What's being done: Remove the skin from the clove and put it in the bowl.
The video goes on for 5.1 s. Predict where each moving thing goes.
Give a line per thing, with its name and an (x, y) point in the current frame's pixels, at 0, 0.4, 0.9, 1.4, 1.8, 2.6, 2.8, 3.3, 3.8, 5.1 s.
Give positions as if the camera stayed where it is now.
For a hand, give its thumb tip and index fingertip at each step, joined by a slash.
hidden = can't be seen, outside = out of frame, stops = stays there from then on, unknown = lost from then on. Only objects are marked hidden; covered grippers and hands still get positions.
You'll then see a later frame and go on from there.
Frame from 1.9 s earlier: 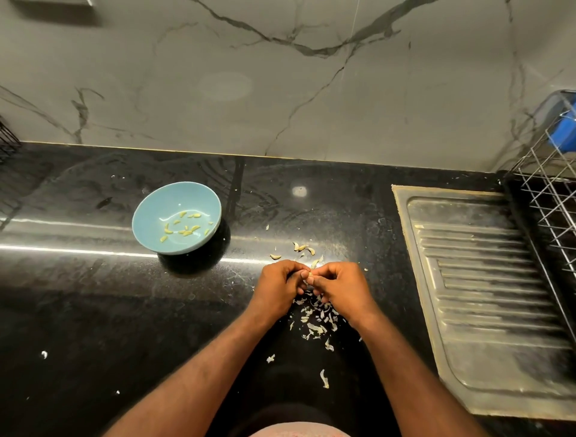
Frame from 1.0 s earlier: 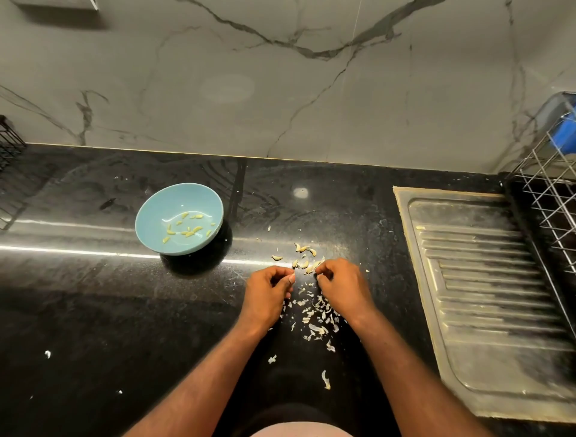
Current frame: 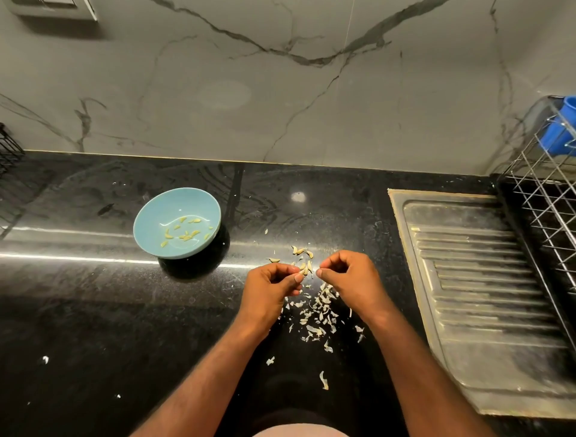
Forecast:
small pale garlic clove: (302, 272) (314, 268) (319, 253) (328, 253) (330, 252) (324, 243) (323, 241) (329, 255) stops
left hand: (299, 277)/(299, 274) (313, 275)/(313, 264) (317, 257)/(316, 248) (326, 260)/(327, 249) (327, 257)/(329, 245) (319, 245)/(332, 245) (316, 245)/(329, 246) (323, 256)/(326, 250) (332, 260)/(334, 244) (325, 256)/(332, 248)
right hand: (318, 271)/(320, 269) (318, 267)/(318, 270) (320, 259)/(319, 258) (329, 255)/(330, 259) (333, 248)/(333, 255) (348, 254)/(340, 256) (356, 247)/(350, 261) (331, 259)/(331, 255) (332, 258)/(332, 256) (329, 248)/(335, 257)

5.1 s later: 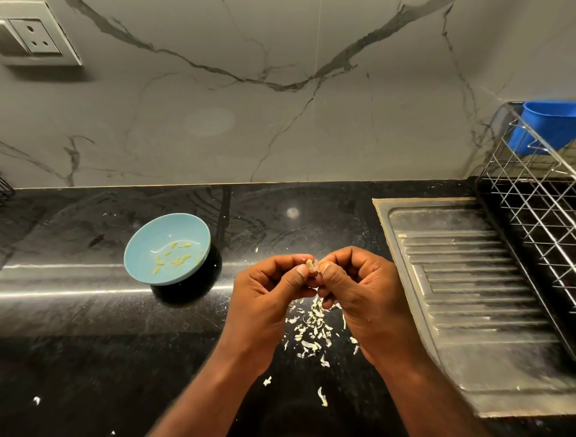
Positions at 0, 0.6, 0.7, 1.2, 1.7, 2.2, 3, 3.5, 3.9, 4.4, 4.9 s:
small pale garlic clove: (311, 265) (308, 261) (310, 262) (316, 266) (313, 268) (316, 268) (311, 264) (311, 265) (309, 266) (310, 275) (318, 276)
left hand: (306, 270)/(313, 261) (305, 267)/(309, 258) (308, 268)/(311, 259) (317, 274)/(317, 270) (317, 272)/(317, 272) (311, 267)/(317, 270) (311, 275)/(311, 263) (311, 271)/(311, 262) (308, 270)/(306, 262) (309, 278)/(307, 270) (316, 279)/(310, 261)
right hand: (307, 262)/(316, 269) (315, 269)/(312, 262) (315, 265)/(311, 264) (319, 267)/(316, 268) (309, 269)/(314, 273) (310, 267)/(314, 274) (329, 258)/(334, 279) (362, 261)/(363, 291) (331, 277)/(341, 278) (330, 286)/(326, 269) (315, 282)/(314, 273)

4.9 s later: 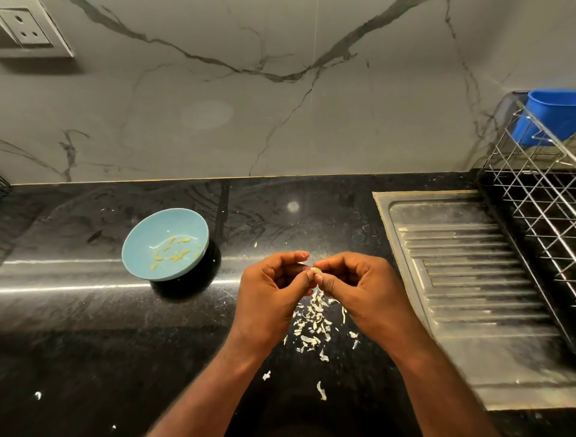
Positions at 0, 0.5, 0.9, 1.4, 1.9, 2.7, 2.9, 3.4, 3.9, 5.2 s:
small pale garlic clove: (316, 271) (317, 268) (317, 262) (318, 263) (319, 260) (315, 262) (315, 263) (320, 264) (313, 269) (314, 263)
left hand: (314, 274)/(308, 257) (313, 274)/(316, 268) (311, 264)/(315, 262) (311, 270)/(316, 265) (312, 262)/(317, 262) (312, 262)/(313, 266) (309, 260)/(306, 267) (310, 276)/(311, 270) (313, 273)/(316, 274) (326, 264)/(313, 271)
right hand: (313, 277)/(312, 269) (314, 276)/(316, 265) (317, 266)/(315, 258) (316, 272)/(317, 262) (319, 268)/(318, 259) (317, 267)/(315, 260) (321, 267)/(313, 259) (328, 267)/(319, 259) (317, 274)/(313, 266) (319, 267)/(313, 257)

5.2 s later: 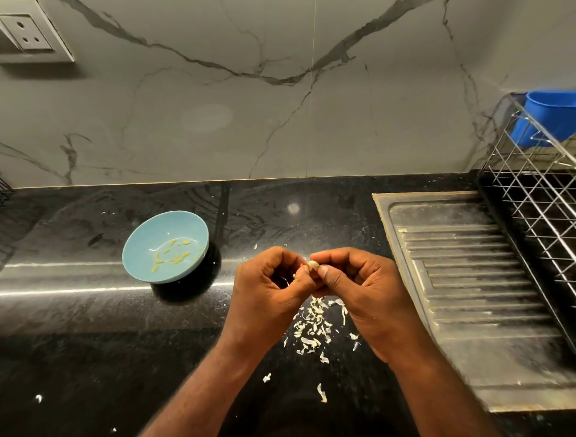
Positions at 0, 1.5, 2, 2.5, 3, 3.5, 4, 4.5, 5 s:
left hand: (325, 266)/(313, 273) (309, 269)/(309, 274) (311, 274)/(314, 274) (306, 271)/(306, 277) (309, 266)/(309, 269) (287, 261)/(290, 281) (311, 271)/(301, 251) (312, 280)/(297, 251) (311, 275)/(293, 246)
right hand: (318, 269)/(312, 258) (310, 275)/(307, 267) (311, 280)/(308, 262) (308, 279)/(305, 266) (313, 273)/(306, 256) (323, 263)/(311, 262) (315, 268)/(307, 262) (311, 273)/(306, 272) (314, 270)/(306, 276)

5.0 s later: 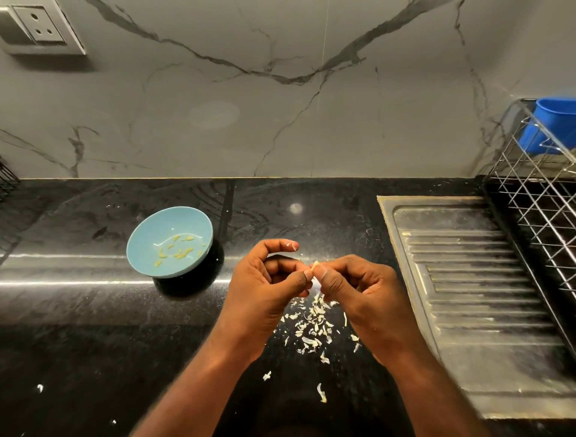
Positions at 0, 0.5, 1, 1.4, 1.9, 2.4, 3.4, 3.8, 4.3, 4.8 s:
small pale garlic clove: (315, 267) (321, 274) (311, 275) (316, 274) (312, 270) (311, 270) (311, 266) (223, 263) hidden hidden
left hand: (317, 274)/(299, 245) (316, 273)/(311, 259) (312, 279)/(302, 266) (318, 282)/(303, 253) (312, 275)/(300, 249) (311, 276)/(297, 245) (281, 273)/(282, 262) (241, 285)/(253, 285) (229, 276)/(235, 289) (268, 284)/(280, 278)
right hand: (320, 270)/(311, 275) (327, 270)/(318, 266) (312, 283)/(306, 268) (320, 273)/(316, 267) (317, 275)/(311, 268) (317, 276)/(311, 267) (308, 268)/(304, 266) (221, 268)/(227, 261) (209, 244)/(209, 244) (267, 285)/(256, 275)

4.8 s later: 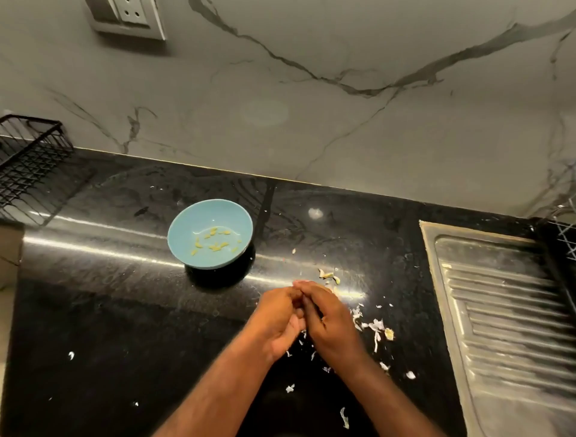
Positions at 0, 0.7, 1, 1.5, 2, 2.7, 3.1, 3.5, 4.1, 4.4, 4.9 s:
small unpeeled garlic clove: hidden hidden (331, 296) (331, 291) (338, 278) (352, 277) (355, 276) (358, 273) (353, 263) (357, 266) (357, 269)
left hand: (305, 294)/(319, 291) (306, 315)/(317, 304) (313, 305)/(314, 301) (296, 289)/(299, 290) (341, 284)/(342, 276) (351, 279)/(359, 277) (349, 277)/(359, 276) (350, 274)/(359, 272) (348, 259)/(353, 255) (350, 263)/(357, 260) (350, 268)/(355, 263)
right hand: (303, 296)/(293, 283) (349, 331)/(345, 304) (334, 295)/(337, 302) (337, 296)/(333, 301) (344, 277)/(343, 272) (353, 277)/(351, 280) (355, 276)/(353, 281) (353, 272)/(358, 280) (355, 269)/(354, 264) (354, 266)/(355, 267) (352, 268)/(357, 273)

